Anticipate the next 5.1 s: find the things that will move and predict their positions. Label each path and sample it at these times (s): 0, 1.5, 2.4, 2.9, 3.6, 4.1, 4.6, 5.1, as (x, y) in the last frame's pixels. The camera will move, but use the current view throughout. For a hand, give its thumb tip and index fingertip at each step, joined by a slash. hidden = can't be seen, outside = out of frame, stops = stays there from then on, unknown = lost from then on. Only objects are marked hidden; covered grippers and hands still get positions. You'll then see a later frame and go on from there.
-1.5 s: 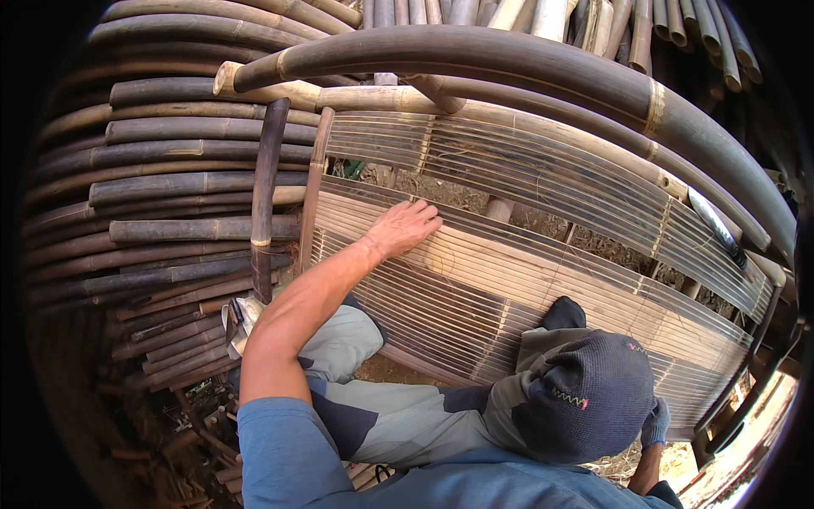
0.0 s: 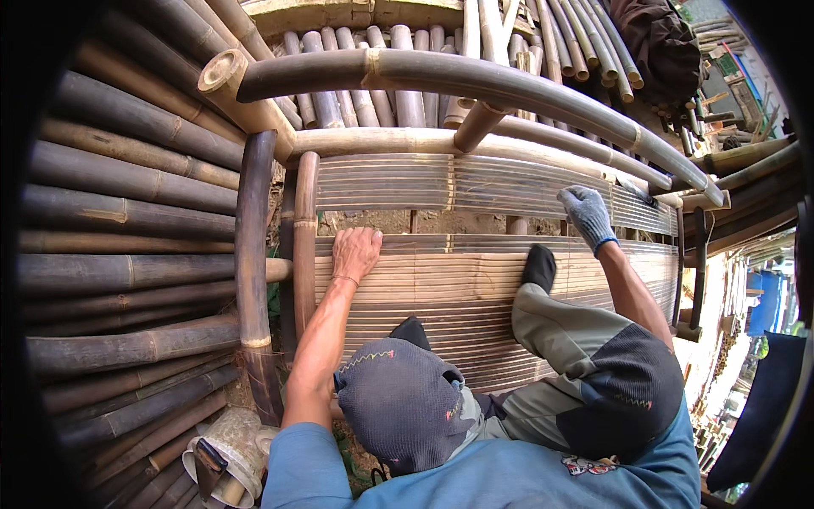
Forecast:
thin copper-colored wire: hidden (480, 295) (359, 291) (399, 336) (344, 351) (284, 364) (232, 433) hidden
left hand: (377, 232)/(369, 238) (441, 263)/(438, 234) (305, 310)/(315, 338) (368, 346)/(371, 349) (285, 312)/(299, 339) (291, 367)/(296, 375) (239, 453)/(258, 459) unknown
right hand: (557, 190)/(556, 196) (519, 299)/(516, 303) (387, 276)/(396, 270) (434, 300)/(436, 291) (275, 276)/(203, 206) (310, 368)/(279, 355) (241, 421)/(233, 416) (62, 354)/(86, 357)

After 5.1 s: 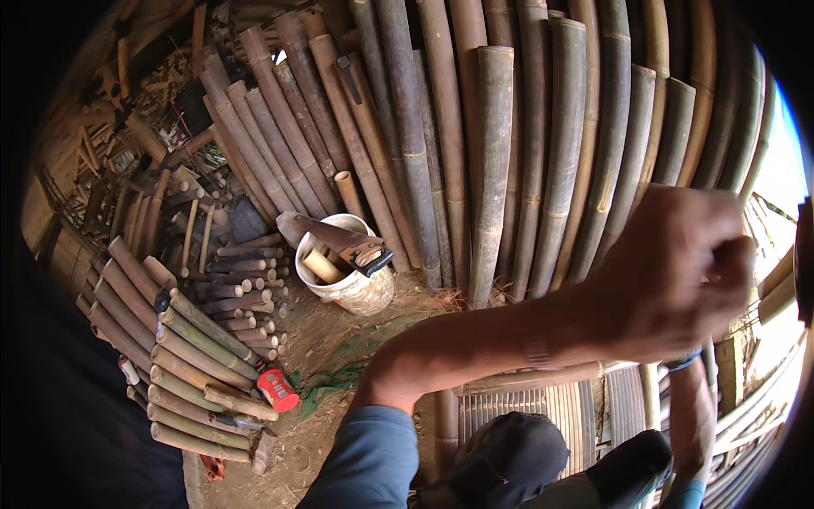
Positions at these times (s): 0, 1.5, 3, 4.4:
thin copper-colored wire: hidden (606, 501) (577, 469) (577, 476)
left hand: (720, 256)/(695, 285) (599, 498)/(592, 495) (614, 420)/(610, 426) (611, 380)/(614, 386)
right hand: (647, 263)/(623, 267) outside/(626, 504) outside outside

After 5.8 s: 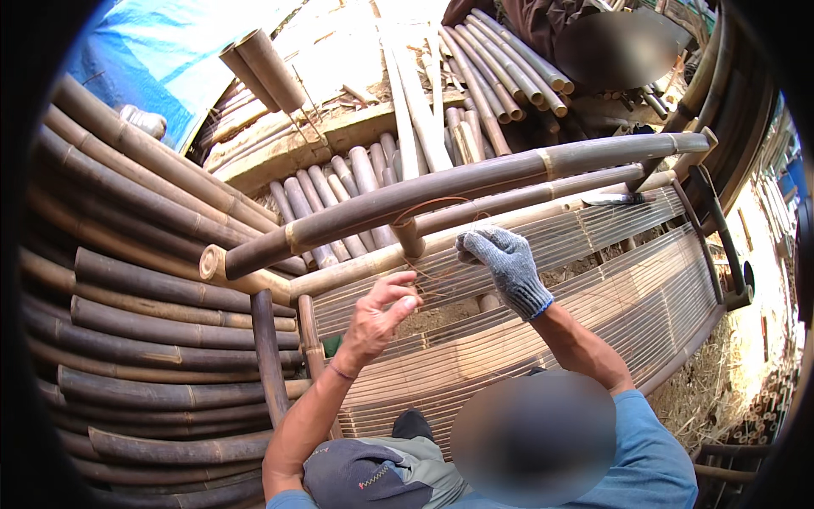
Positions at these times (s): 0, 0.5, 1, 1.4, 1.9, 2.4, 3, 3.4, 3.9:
thin copper-colored wire: (439, 204) (507, 270) (544, 248) (545, 234) (527, 195) (539, 145) (570, 138) (523, 129) (524, 135)
left hand: (413, 302)/(419, 301) (471, 289)/(470, 292) (504, 264)/(506, 267) (492, 242)/(496, 246) (507, 206)/(501, 210) (518, 122)/(500, 159) (607, 77)/(586, 74) (518, 43)/(507, 45) (536, 55)/(527, 60)
right hand: (472, 237)/(463, 235) (589, 193)/(579, 193) (616, 207)/(601, 215) (644, 215)/(634, 221) (596, 225)/(580, 157) (598, 146)/(603, 142) (609, 52)/(613, 44) (542, 66)/(516, 74) (549, 72)/(554, 46)

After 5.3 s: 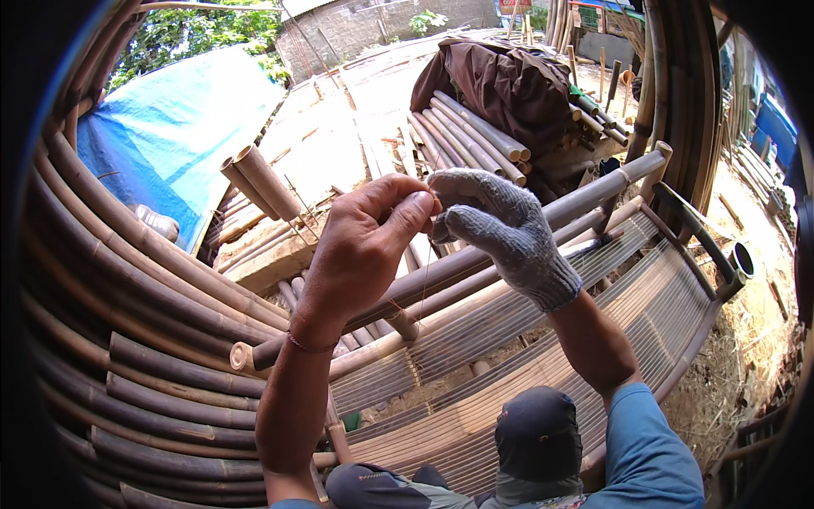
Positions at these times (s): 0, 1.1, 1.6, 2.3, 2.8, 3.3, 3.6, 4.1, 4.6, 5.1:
thin copper-colored wire: (426, 261) (420, 271) (451, 206) (361, 491) outside outside outside hidden hidden hidden
left hand: (429, 197)/(439, 205) (426, 199)/(430, 218) (407, 235)/(407, 237) (277, 497)/(280, 496) outside outside outside (293, 481)/(301, 483) (346, 490)/(346, 498) (241, 423)/(256, 423)
right hand: (453, 210)/(436, 180) (439, 227)/(452, 182) (498, 185)/(493, 185) (619, 295)/(618, 287) (525, 298)/(520, 290) (503, 320)/(494, 315) (461, 343)/(451, 339) (414, 380)/(413, 374) (326, 498)/(318, 494) (347, 415)/(374, 418)

